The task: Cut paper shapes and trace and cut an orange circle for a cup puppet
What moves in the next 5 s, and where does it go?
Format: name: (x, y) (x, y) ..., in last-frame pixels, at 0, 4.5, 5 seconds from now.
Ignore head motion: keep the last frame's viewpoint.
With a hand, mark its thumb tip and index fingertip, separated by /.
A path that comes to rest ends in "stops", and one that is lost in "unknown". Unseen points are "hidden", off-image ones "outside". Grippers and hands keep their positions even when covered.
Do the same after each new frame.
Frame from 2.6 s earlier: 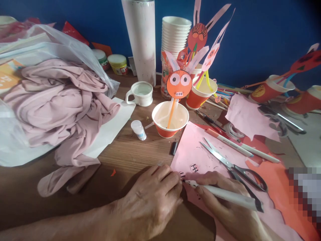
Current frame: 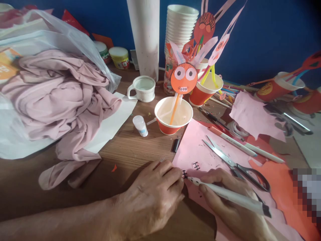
white marker pen: (229, 195) (229, 171) (229, 175)
right hand: (201, 183)/(200, 187) (211, 174)/(216, 154) (211, 177)/(215, 156)

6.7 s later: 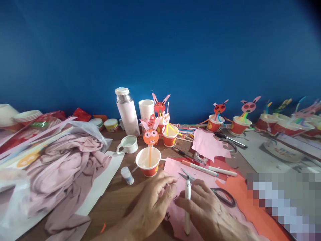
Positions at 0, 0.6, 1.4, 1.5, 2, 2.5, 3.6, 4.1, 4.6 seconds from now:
white marker pen: (188, 204) (170, 204) (153, 199) (153, 197) (167, 228) (153, 203) (156, 199) (158, 200) (160, 203)
black marker cap: (158, 184) (158, 184) (158, 184) (158, 184) (158, 184) (157, 184) (181, 179) (184, 184) (181, 185)
left hand: (177, 186)/(181, 184) (175, 185)/(177, 193) (159, 195)/(161, 199) (158, 196)/(161, 202) (169, 233)/outside (149, 205)/(151, 212) (156, 199)/(159, 205) (158, 199)/(159, 207) (161, 203)/(163, 211)
right hand: (192, 205)/(177, 206) (197, 212)/(183, 206) (197, 175)/(193, 177) (196, 176)/(192, 178) (188, 187)/(185, 192) (164, 183)/(155, 184) (183, 180)/(175, 172) (182, 177)/(178, 174) (181, 179)/(180, 181)

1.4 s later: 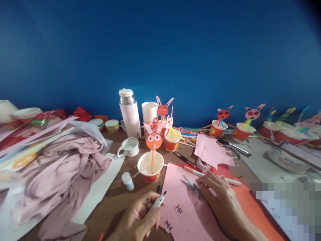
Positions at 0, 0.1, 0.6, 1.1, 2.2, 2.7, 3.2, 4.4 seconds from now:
white marker pen: (154, 208) (155, 206) outside (155, 213) (158, 208) (160, 210) (163, 213) (163, 224)
black marker cap: (159, 189) (159, 189) (159, 189) (158, 190) (184, 187) (187, 192) (184, 194) (174, 214)
left hand: (163, 205)/(163, 208) (162, 207)/(163, 212) outside (153, 217)/(153, 224) (160, 209)/(161, 215) (161, 210)/(161, 217) (164, 215)/(165, 221) (167, 221)/(170, 233)
right hand: (201, 183)/(196, 185) (199, 184)/(195, 186) (191, 195)/(188, 201) (165, 189)/(157, 190) (187, 188)/(178, 179) (186, 185)/(182, 182) (185, 188)/(184, 189) (174, 213)/(179, 210)

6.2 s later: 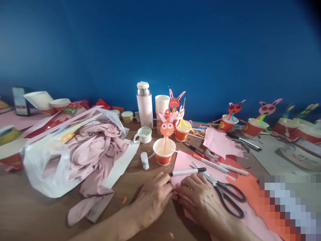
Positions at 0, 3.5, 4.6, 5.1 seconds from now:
left hand: (173, 190)/(173, 197) (138, 156)/(139, 155) (156, 159)/(158, 159) (150, 163)/(156, 161)
right hand: (180, 194)/(180, 197) (184, 186)/(185, 194) (184, 173)/(184, 180) (157, 157)/(153, 163)

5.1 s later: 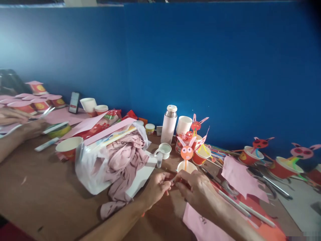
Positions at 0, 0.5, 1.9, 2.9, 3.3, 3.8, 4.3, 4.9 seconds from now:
left hand: (171, 184)/(176, 182) (169, 186)/(174, 181) (170, 184)/(173, 179) (173, 183)/(171, 181) (171, 184)/(167, 184) (179, 207)/(184, 215) (187, 224)/(186, 229) (187, 224)/(184, 230)

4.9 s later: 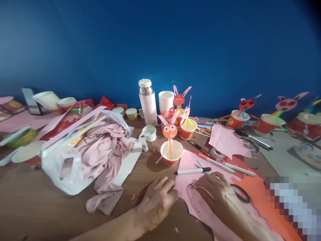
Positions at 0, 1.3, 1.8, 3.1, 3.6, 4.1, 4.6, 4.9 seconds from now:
white glue stick: (144, 145) (144, 145) (144, 145) (144, 145) (144, 147) (199, 215) (206, 198) (209, 191)
translucent glue stick cap: (143, 140) (143, 140) (143, 140) (143, 140) (140, 141) (178, 209) (167, 213) (184, 226)
left hand: (176, 195)/(174, 200) (176, 196)/(178, 198) (174, 193)/(177, 194) (141, 157)/(145, 150) (144, 143)/(144, 142) (187, 214)/(183, 208) (178, 212)/(173, 225) (191, 234)/(188, 220)
right hand: (201, 184)/(196, 189) (188, 192)/(187, 198) (196, 189)/(189, 192) (193, 192)/(190, 196) (195, 192)/(191, 197) (205, 230)/(193, 190) unknown

